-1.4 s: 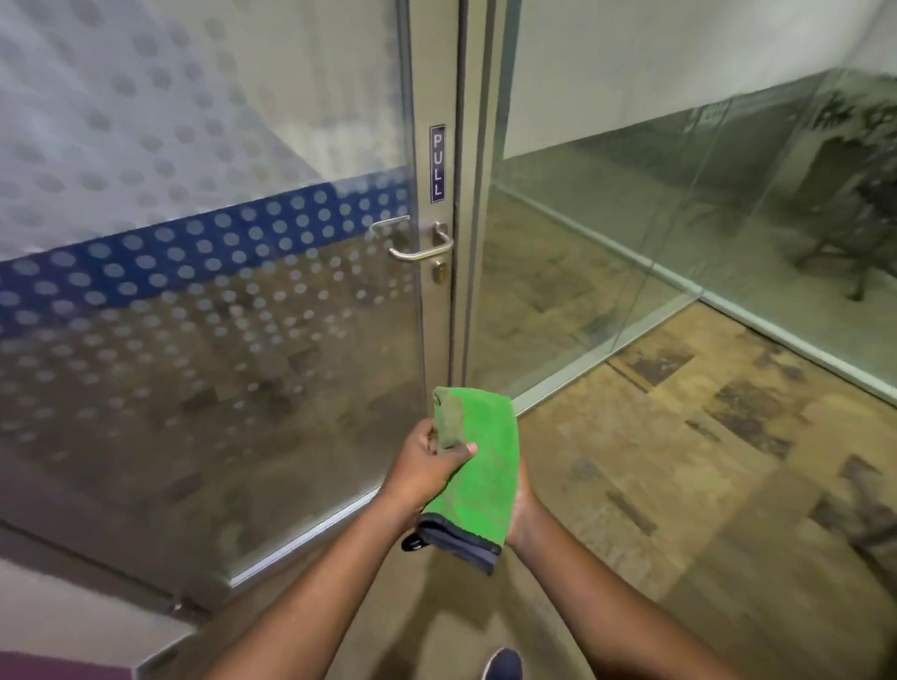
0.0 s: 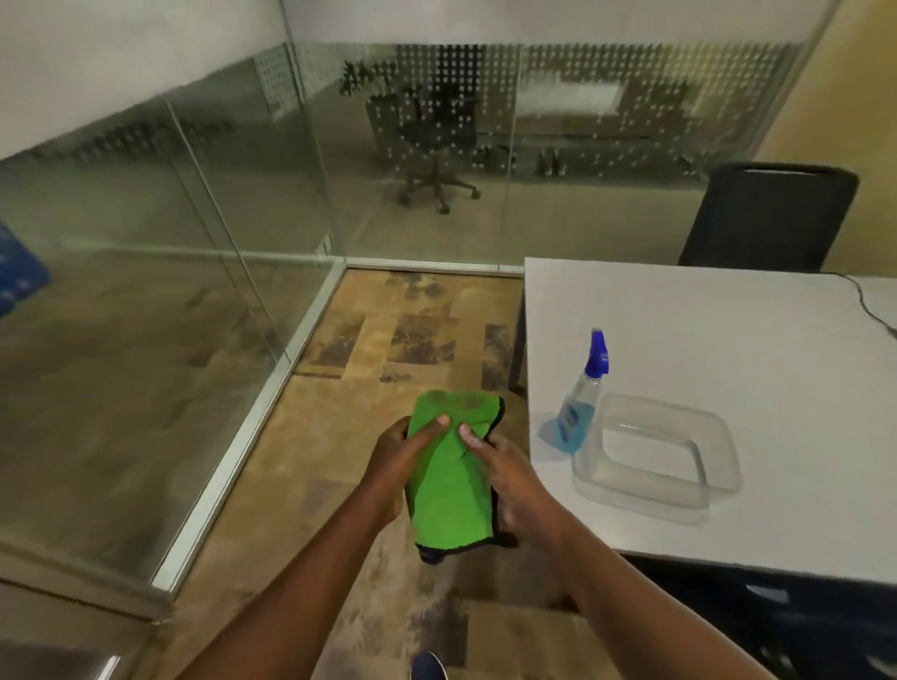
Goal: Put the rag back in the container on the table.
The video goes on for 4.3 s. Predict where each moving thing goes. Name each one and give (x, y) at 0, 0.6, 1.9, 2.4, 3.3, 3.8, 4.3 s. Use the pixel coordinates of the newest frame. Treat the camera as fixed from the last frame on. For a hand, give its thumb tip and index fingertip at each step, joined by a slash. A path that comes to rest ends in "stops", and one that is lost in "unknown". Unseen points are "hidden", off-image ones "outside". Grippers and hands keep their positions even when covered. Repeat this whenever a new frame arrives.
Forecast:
green rag with black trim: (453, 474) (602, 428) (697, 425) (676, 434) stops
spray bottle with blue nozzle: (583, 400) (583, 400) (583, 400) (583, 400) (592, 378) (637, 376) (639, 404)
left hand: (446, 421)/(445, 420) (576, 408)/(567, 415) (627, 467)/(614, 461) (636, 464)/(616, 460) (605, 390)/(575, 379) (648, 388)/(622, 387) (657, 419)/(622, 406)
right hand: (457, 428)/(446, 431) (610, 391)/(603, 387) (661, 450)/(659, 423) (650, 456)/(645, 440) (641, 477)/(641, 457) (641, 477)/(640, 459) (640, 472)/(645, 452)

